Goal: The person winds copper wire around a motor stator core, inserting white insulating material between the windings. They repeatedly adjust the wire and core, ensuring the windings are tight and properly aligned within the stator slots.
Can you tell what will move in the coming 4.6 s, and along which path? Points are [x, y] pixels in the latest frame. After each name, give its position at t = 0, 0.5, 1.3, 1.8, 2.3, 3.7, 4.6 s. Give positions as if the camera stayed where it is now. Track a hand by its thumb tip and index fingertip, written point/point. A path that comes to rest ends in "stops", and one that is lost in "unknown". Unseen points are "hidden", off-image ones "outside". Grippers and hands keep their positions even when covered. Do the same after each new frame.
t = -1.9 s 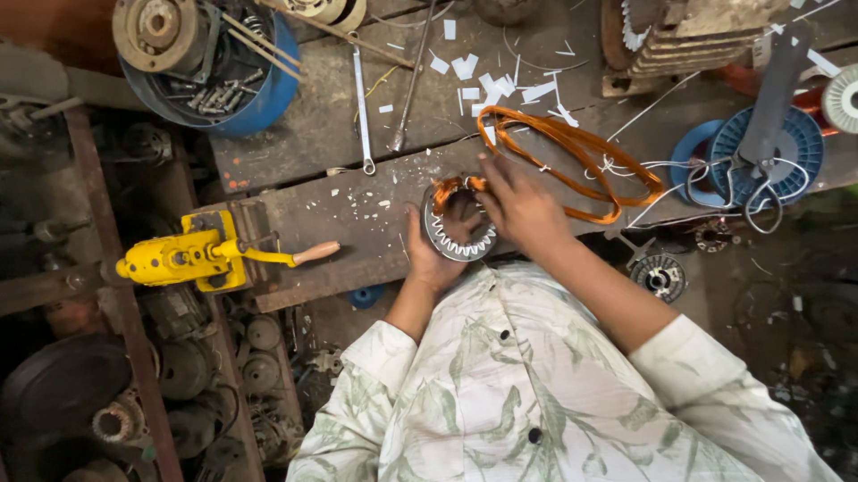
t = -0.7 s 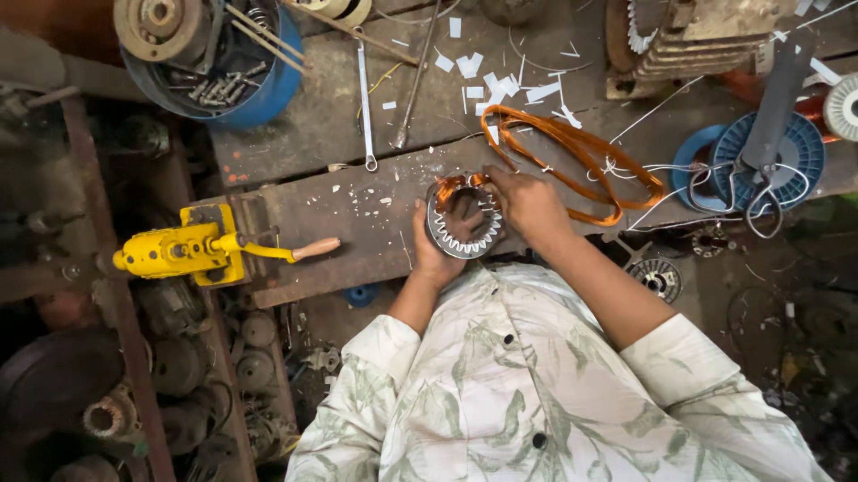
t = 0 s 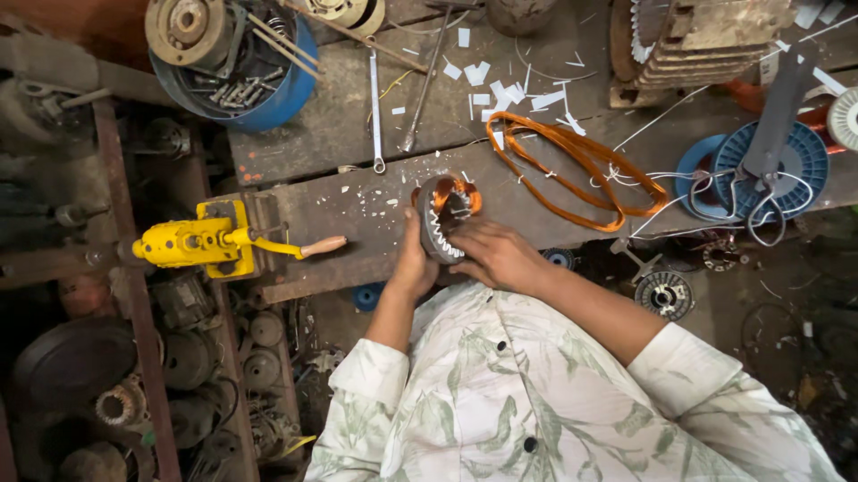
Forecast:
slotted ring stator core with copper windings: [448, 218] [438, 219] [429, 180] [420, 181] [424, 176] [428, 166] [433, 151]
copper wire coil loop: [555, 173] [555, 173] [540, 153] [538, 165] [535, 181] [510, 192] [521, 218]
left hand: [407, 209]/[442, 197] [422, 196]/[406, 173] [441, 192]/[397, 159] [421, 182]/[393, 157] [430, 186]/[399, 162] [417, 176]/[386, 156] [426, 162]/[395, 143]
right hand: [455, 272]/[449, 238] [457, 272]/[450, 238] [558, 189]/[572, 182] [564, 211]/[568, 168] [559, 249]/[555, 207] [556, 254]/[545, 236] [575, 243]/[565, 231]

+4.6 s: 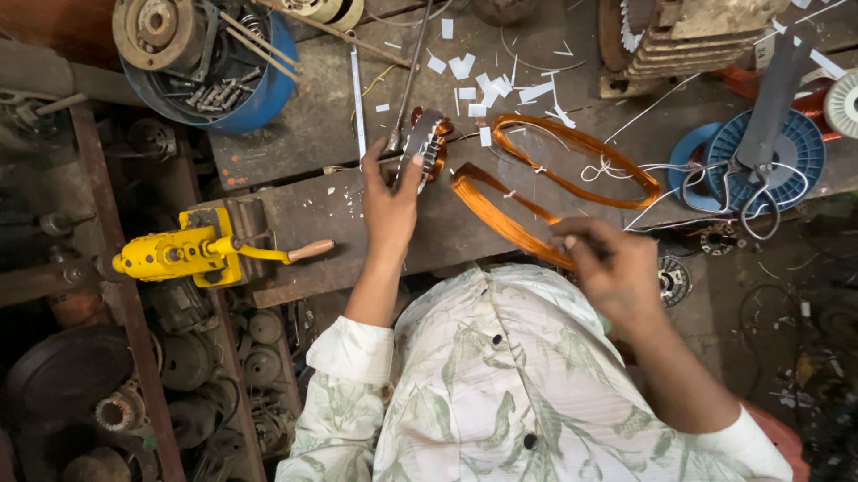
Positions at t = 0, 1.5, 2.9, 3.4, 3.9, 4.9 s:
slotted ring stator core with copper windings: [424, 149] [439, 129] [451, 115] [442, 115] stops
copper wire coil loop: [516, 217] [511, 204] [522, 214] [496, 196] stops
left hand: [417, 161]/[385, 141] [478, 189]/[465, 141] [465, 174]/[473, 165] [454, 174]/[466, 165] stops
right hand: [573, 241]/[562, 228] [572, 235]/[560, 224] [511, 189]/[486, 162] [513, 210]/[508, 199] [511, 217]/[508, 204] [517, 201]/[513, 188]

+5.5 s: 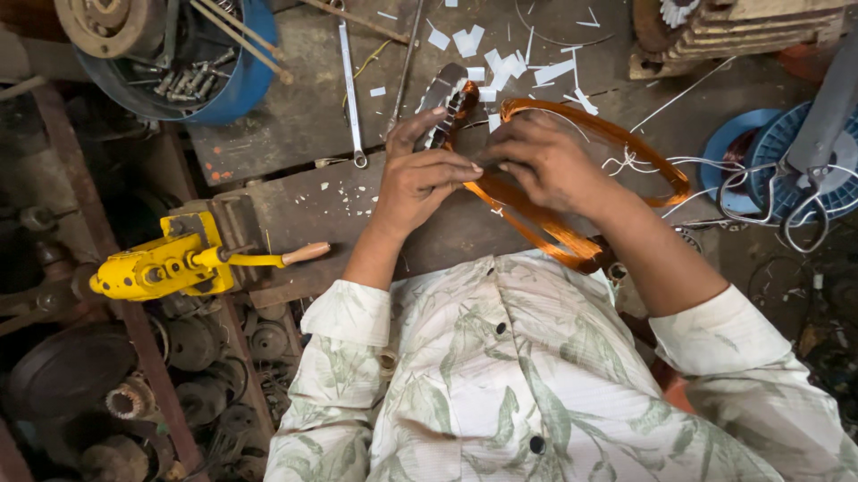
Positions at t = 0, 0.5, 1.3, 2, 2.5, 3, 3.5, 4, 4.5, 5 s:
slotted ring stator core with copper windings: [446, 104] [424, 101] [408, 121] [401, 127] [399, 146] stops
copper wire coil loop: [526, 214] [521, 212] [536, 202] [556, 183] [555, 176] [549, 180] [537, 187] [517, 243] [504, 246] [512, 252]
left hand: [472, 182]/[476, 171] [455, 177]/[457, 162] [437, 162]/[426, 140] [426, 176]/[422, 164] [507, 213]/[508, 187] [513, 219]/[524, 202] [512, 238]/[503, 209] [509, 251]/[496, 225] [512, 258]/[511, 239] [493, 251]/[501, 241]
right hand: [505, 169]/[487, 154] [476, 185]/[460, 161] [529, 154]/[527, 137] [577, 143]/[582, 123] [582, 124]/[576, 107] [573, 153]/[572, 134] [602, 242]/[609, 190] [540, 238]/[527, 219] [534, 254]/[532, 234] [534, 250]/[530, 231]

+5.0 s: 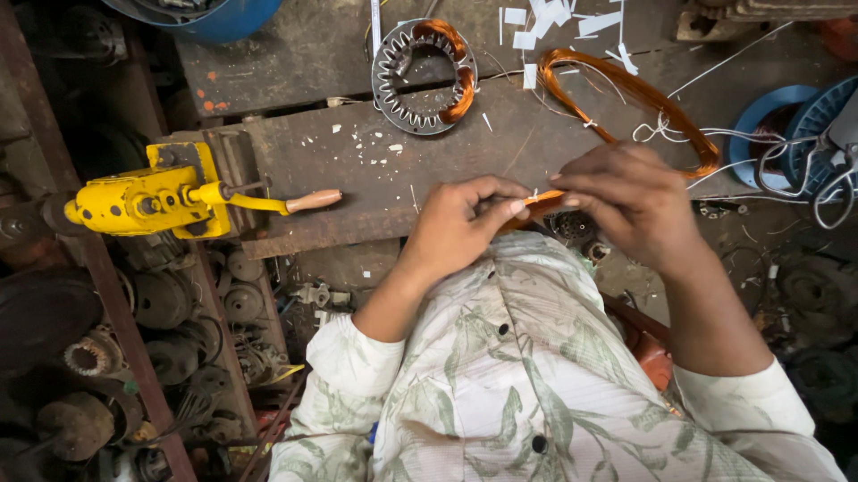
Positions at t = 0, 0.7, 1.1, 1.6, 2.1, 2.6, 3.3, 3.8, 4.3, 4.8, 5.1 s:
copper wire coil loop: [539, 205] [545, 209] [536, 208] [525, 183] [530, 131] [456, 104] [478, 156] [510, 225] [515, 222] [523, 219] [535, 198]
copper wire coil loop: [627, 115] [627, 115] [627, 115] [627, 115] [627, 115] [627, 115] [643, 125] [654, 124] [673, 125] stops
left hand: [517, 203]/[525, 193] [509, 192]/[519, 188] [490, 203]/[500, 191] [397, 210]/[400, 164] [386, 174]/[385, 143] [331, 185]/[324, 161] [354, 206]/[347, 187] [392, 230]/[393, 215] [403, 226]/[407, 213] [411, 218]/[415, 204] [420, 212]/[428, 193]
right hand: [564, 203]/[562, 183] [658, 143]/[663, 139] [659, 154]/[637, 115] [671, 113]/[666, 80] [511, 188]/[499, 161] [563, 148]/[563, 138] [623, 179]/[619, 162] [662, 97]/[643, 84] outside [583, 208]/[572, 138] [461, 230]/[440, 185]

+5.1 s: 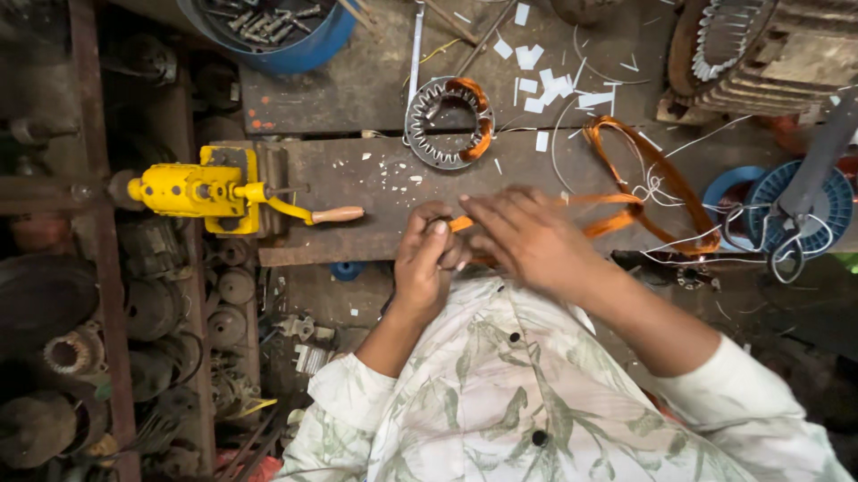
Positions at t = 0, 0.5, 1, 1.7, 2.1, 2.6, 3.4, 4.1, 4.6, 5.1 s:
slotted ring stator core with copper windings: [449, 122] [449, 122] [449, 122] [458, 176] [457, 187] [446, 200] [463, 209] [447, 211] stops
copper wire coil loop: [543, 222] [515, 223] [552, 206] [565, 210] [559, 178] [525, 190] [493, 203] [468, 222] [448, 227] [444, 225]
left hand: [440, 229]/[448, 214] [417, 219]/[420, 206] [425, 150]/[407, 123] [475, 205]/[436, 181] [471, 231]/[438, 201] [436, 210]/[431, 193] [435, 218]/[447, 198] [422, 216]/[427, 194] [450, 207]/[445, 187] [455, 210]/[439, 190]
right hand: [477, 244]/[466, 199] [476, 249]/[463, 194] [507, 221]/[502, 203] [513, 221]/[508, 210] [519, 200]/[510, 186] [478, 218]/[483, 210] [491, 226]/[478, 206] [494, 204]/[494, 189] [476, 206]/[480, 196] [476, 204]/[481, 192]

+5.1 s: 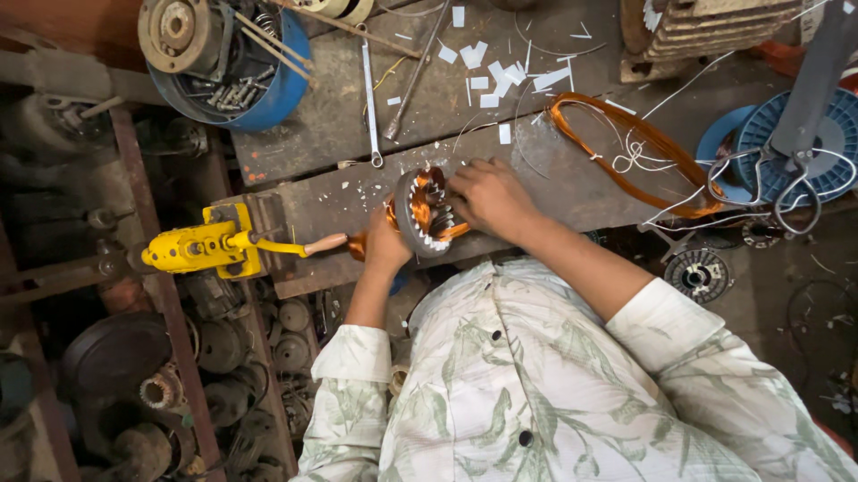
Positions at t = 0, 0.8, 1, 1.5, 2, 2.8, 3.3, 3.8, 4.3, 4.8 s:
copper wire coil loop: [426, 230] [420, 231] [415, 233] [413, 232] [411, 233] [407, 226] [408, 223] stops
left hand: [434, 214]/[416, 198] [422, 215]/[423, 192] [425, 230]/[410, 192] [421, 217]/[415, 197] [413, 216]/[404, 193] [423, 246]/[417, 238] [427, 237]/[421, 222] [422, 242]/[417, 226] [428, 249]/[430, 233] [405, 246]/[388, 248]
right hand: [453, 204]/[455, 192] [464, 208]/[454, 192] [462, 208]/[462, 199] [483, 219]/[474, 203] [464, 243]/[451, 206] [463, 220]/[452, 206] [460, 220]/[454, 204] [463, 218]/[459, 204] [468, 221]/[460, 206] [468, 224]/[464, 211]

